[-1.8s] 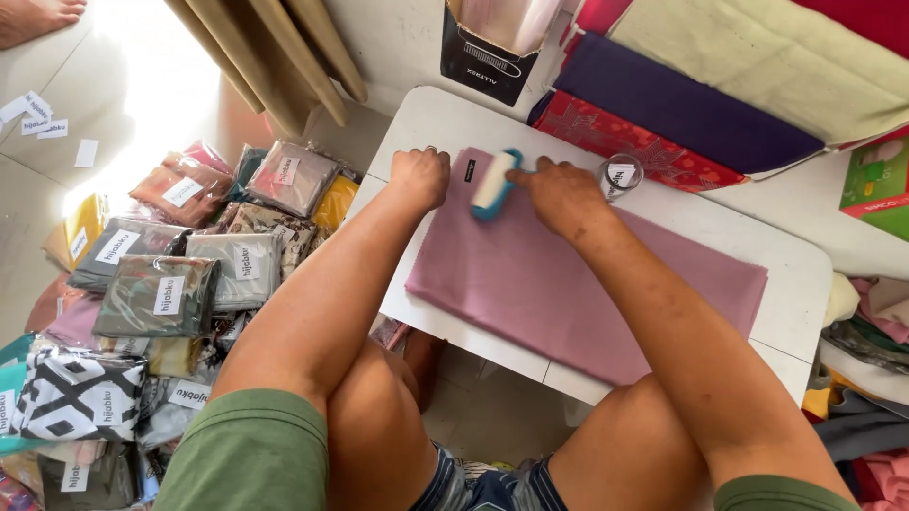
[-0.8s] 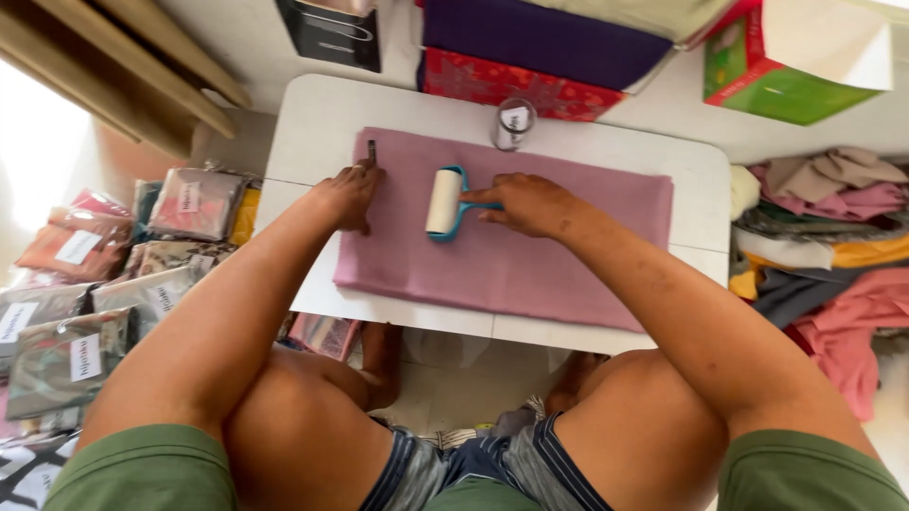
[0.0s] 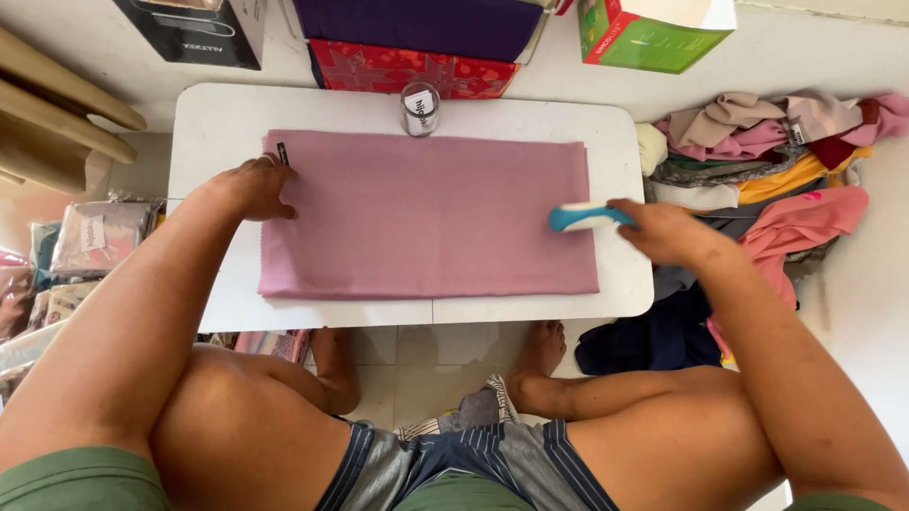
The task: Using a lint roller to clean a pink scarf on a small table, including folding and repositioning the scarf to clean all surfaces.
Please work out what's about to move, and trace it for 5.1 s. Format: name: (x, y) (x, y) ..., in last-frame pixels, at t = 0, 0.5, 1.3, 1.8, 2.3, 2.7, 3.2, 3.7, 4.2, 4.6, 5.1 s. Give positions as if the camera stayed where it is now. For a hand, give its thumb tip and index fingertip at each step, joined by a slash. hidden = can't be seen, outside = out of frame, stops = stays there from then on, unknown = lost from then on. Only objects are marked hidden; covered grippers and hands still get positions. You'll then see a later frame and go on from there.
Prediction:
blue lint roller: (585, 217) (575, 174) (594, 260) (503, 230) (268, 233) (412, 229) (601, 241) (390, 271) (312, 272) (545, 264) (582, 263)
left hand: (292, 214)/(289, 177) (288, 217)/(290, 200) (295, 255)/(299, 247) (297, 219)/(294, 195) (269, 179)/(268, 173) (280, 203)/(282, 189) (289, 210)/(287, 187) (288, 209)/(284, 187) (279, 217)/(278, 193) (273, 219)/(271, 202) (284, 218)/(289, 202)
right hand: (624, 232)/(611, 207) (589, 201)/(588, 174) (625, 254)/(606, 244) (533, 233)/(523, 210) (296, 233)/(282, 213) (448, 240)/(434, 216) (645, 249)/(619, 226) (413, 277)/(405, 253) (344, 281)/(324, 257) (584, 274)/(564, 252) (614, 278)/(610, 250)

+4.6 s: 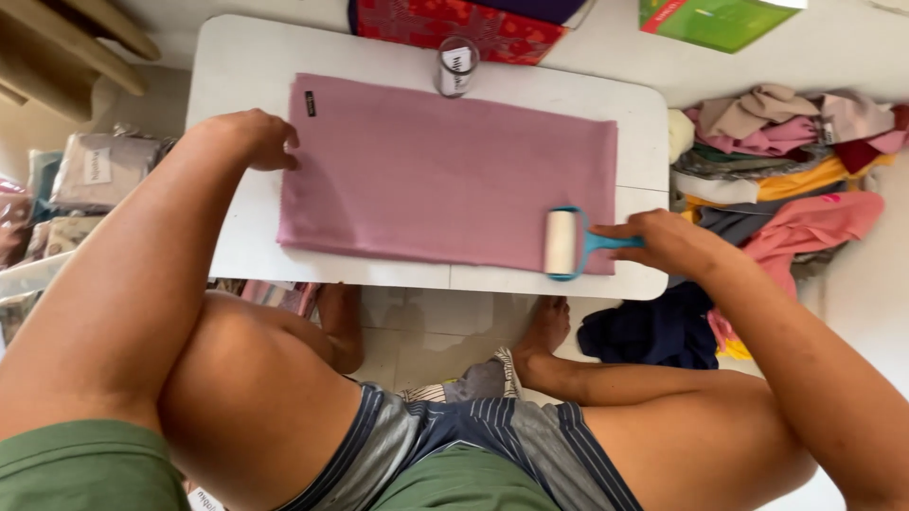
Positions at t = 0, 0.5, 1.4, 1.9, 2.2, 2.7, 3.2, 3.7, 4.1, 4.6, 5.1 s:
blue lint roller: (572, 243) (608, 245) (605, 130) (610, 130) (520, 165) (332, 107) (380, 119) (596, 160) (619, 185) (606, 153) (598, 213)
left hand: (290, 167)/(288, 148) (304, 166)/(309, 150) (305, 175)/(308, 151) (295, 175)/(283, 160) (306, 171)/(290, 150) (296, 159)/(290, 145) (305, 170)/(324, 152) (312, 176)/(315, 153) (319, 164)/(320, 141) (327, 164)/(331, 141) (347, 162)/(349, 128)
right hand: (612, 256)/(594, 232) (640, 264)/(637, 234) (625, 160)/(627, 140) (646, 147)/(637, 117) (563, 162)/(542, 153) (372, 104)/(348, 92) (426, 134)/(394, 109) (642, 166)/(616, 150) (647, 198)/(641, 180) (621, 183)/(625, 156) (626, 222)/(626, 208)

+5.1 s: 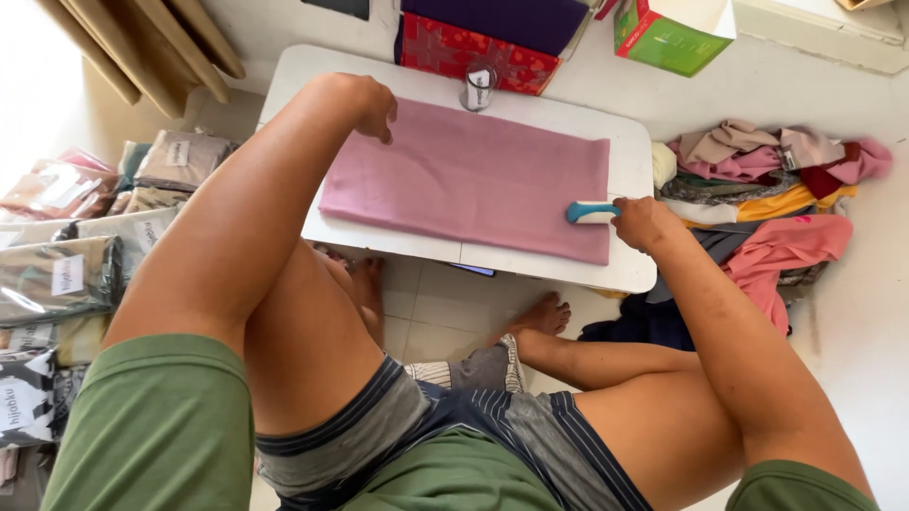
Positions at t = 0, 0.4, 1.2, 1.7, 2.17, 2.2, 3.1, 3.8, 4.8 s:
blue lint roller: (594, 213) (583, 229) (437, 220) (381, 231) (375, 218) (389, 215) (550, 237) (593, 253) (589, 222)
left hand: (383, 144)/(387, 120) (405, 113)/(405, 95) (348, 167)/(353, 159) (372, 139)/(359, 111) (388, 149)/(389, 127) (382, 157)/(383, 135) (325, 217)/(352, 135) (346, 204)/(356, 128) (355, 177)/(338, 140)
right hand: (618, 220)/(619, 210) (620, 232)/(599, 219) (469, 224)/(448, 215) (410, 219)/(394, 213) (409, 223)/(393, 206) (420, 228)/(403, 207) (582, 249)/(567, 230) (607, 280)/(608, 258) (608, 242)/(611, 222)

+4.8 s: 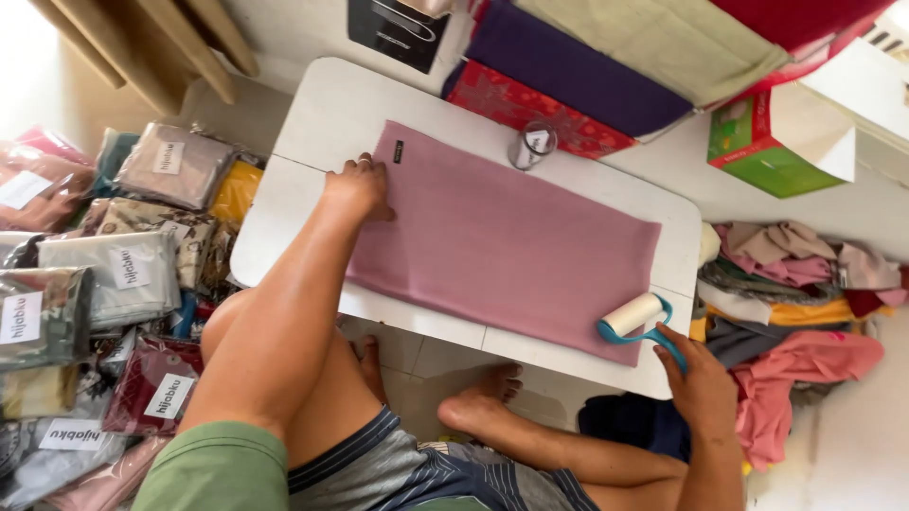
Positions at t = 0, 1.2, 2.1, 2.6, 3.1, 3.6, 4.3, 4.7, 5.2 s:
blue lint roller: (638, 319) (515, 189) outside (845, 168) (860, 171) stops
pink scarf: (501, 241) (501, 241) (501, 241) (501, 241) (512, 262) (513, 293) (597, 191) (524, 259) (514, 270)
left hand: (388, 219)/(375, 173) (375, 214)/(378, 165) (399, 177)/(401, 135) (407, 170)/(430, 135) (397, 165)/(424, 139) (367, 231)/(376, 227) (394, 157)/(412, 156) (356, 281)/(369, 266) (393, 266)/(425, 179)
right hand: (658, 351)/(664, 327) (542, 207)/(526, 188) (882, 258)/outside (805, 174)/(908, 136) (624, 252)/(628, 226) (667, 354)/(658, 344) (744, 282)/(738, 263) (626, 370)/(623, 347) (571, 289)/(602, 240)

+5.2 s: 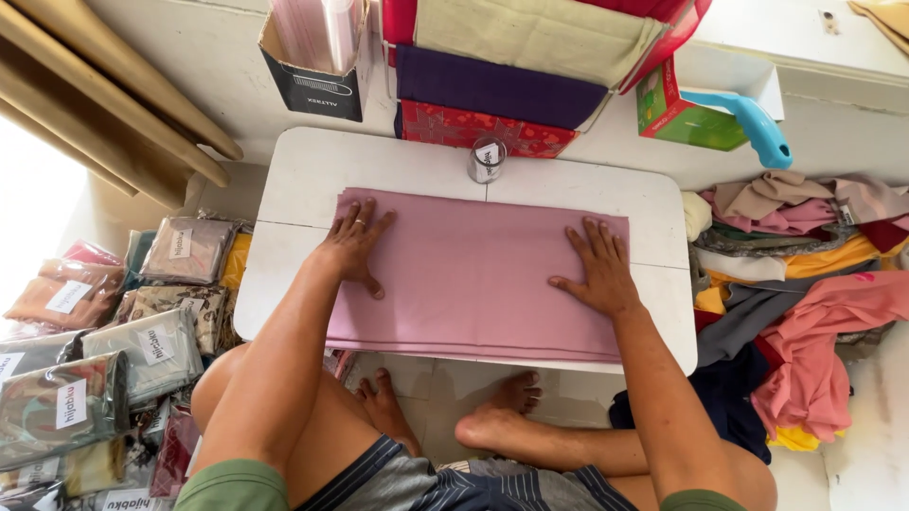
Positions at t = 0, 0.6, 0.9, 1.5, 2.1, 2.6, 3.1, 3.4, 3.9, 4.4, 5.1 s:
blue lint roller: (734, 111) (734, 111) (734, 111) (626, 294) (619, 255) (621, 236) (626, 320) (631, 340) (495, 301) (361, 287) (390, 283)
left hand: (377, 298)/(390, 214) (385, 286)/(392, 205) (401, 252)/(405, 218) (386, 274)/(381, 240) (380, 270)/(373, 237) (376, 269)/(370, 237) (369, 275)/(367, 262) (365, 320)/(367, 314) (361, 261)/(358, 239) (368, 237)/(362, 214) (360, 241)/(361, 220)
right hand: (550, 282)/(569, 230) (568, 270)/(593, 227) (711, 132)/(796, 97) (640, 323)/(646, 298) (623, 287)/(633, 267) (627, 264)/(635, 245) (632, 363)/(644, 336) (667, 386)/(672, 349) (536, 312)/(520, 290) (393, 299)/(382, 277) (428, 295)/(417, 269)

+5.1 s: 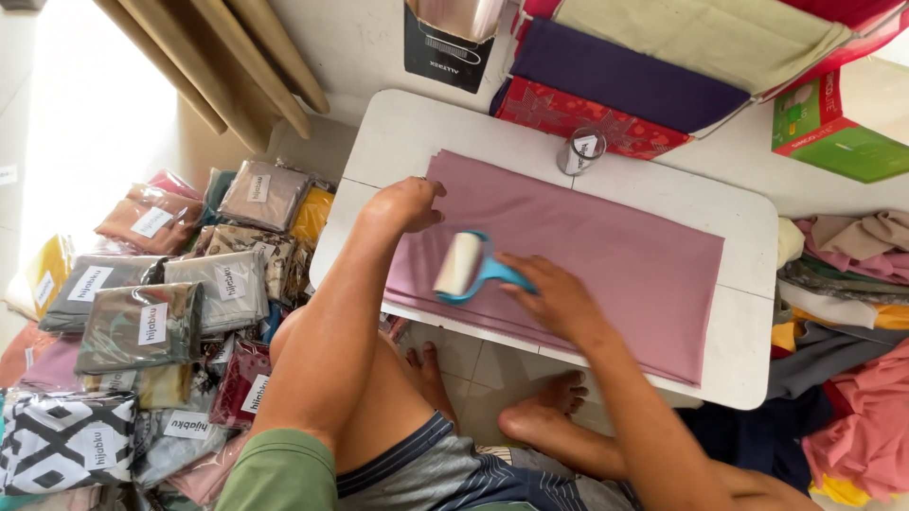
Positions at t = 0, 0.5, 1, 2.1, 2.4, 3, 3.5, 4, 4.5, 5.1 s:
blue lint roller: (467, 267) (615, 256) (447, 183) (452, 201) (453, 187) (458, 181) (711, 276) (691, 323) (715, 256) (717, 296)
left hand: (436, 216)/(439, 195) (428, 207)/(432, 181) (426, 188)/(424, 165) (424, 187)/(421, 169) (415, 183)/(421, 171) (423, 190)/(441, 154) (428, 216)/(438, 176) (460, 238)/(477, 211) (454, 229)/(469, 208) (436, 239)/(427, 235)
right hand: (504, 288)/(497, 259) (657, 277)/(647, 250) (480, 189)/(466, 172) (485, 218)/(474, 194) (488, 205)/(478, 181) (491, 200)/(479, 175) (757, 299)/(749, 274) (689, 368)/(702, 340) (716, 295)/(728, 272) (717, 329)/(732, 309)

